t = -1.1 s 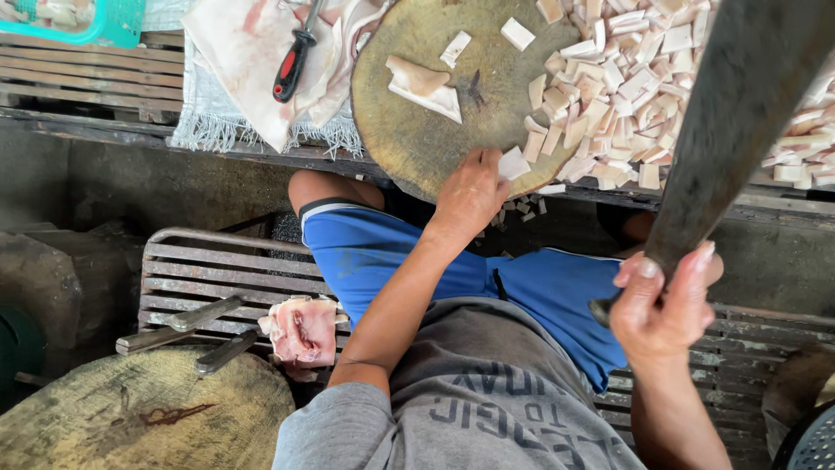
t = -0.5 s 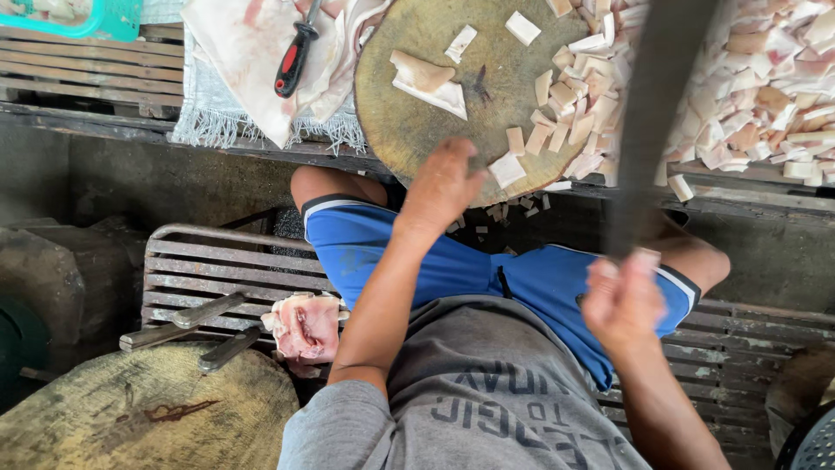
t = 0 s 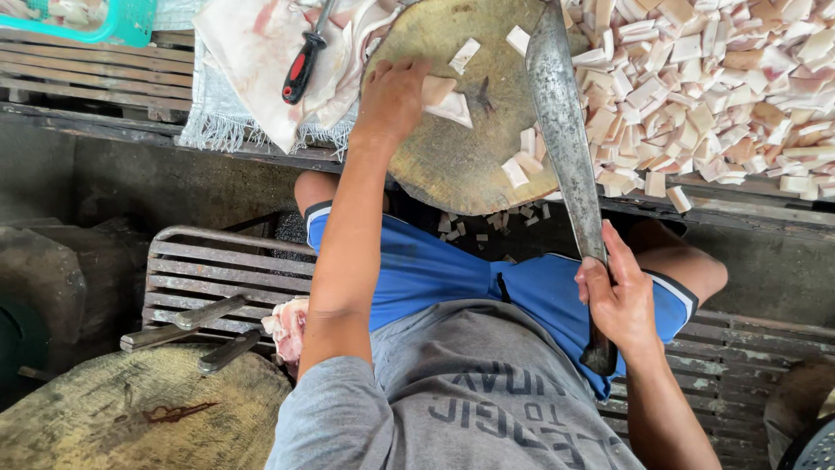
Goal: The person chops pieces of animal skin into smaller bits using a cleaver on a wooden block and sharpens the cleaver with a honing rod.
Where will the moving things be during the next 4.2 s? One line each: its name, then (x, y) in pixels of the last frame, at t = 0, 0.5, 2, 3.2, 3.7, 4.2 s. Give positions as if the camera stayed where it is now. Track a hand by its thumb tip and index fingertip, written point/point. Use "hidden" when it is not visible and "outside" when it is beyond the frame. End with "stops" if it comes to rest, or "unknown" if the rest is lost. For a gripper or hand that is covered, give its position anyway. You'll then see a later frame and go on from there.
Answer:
long steel cleaver: (569, 150) (566, 150) (511, 151) (545, 170) (645, 125) (582, 143)
tan strip of animal skin: (434, 89) (430, 67) (510, 168) hidden hidden hidden
white strip of animal skin: (449, 110) (449, 110) (449, 110) (459, 138) (523, 188) (519, 195)
left hand: (413, 98)/(423, 66) (431, 80)/(422, 72) (500, 191)/(495, 184) (454, 143)/(452, 138) (499, 204)/(496, 176) (501, 207)/(499, 175)
right hand: (585, 266)/(601, 223) (604, 251)/(611, 215) (570, 266)/(570, 227) (588, 272)/(592, 233) (650, 265)/(685, 228) (612, 272)/(631, 236)

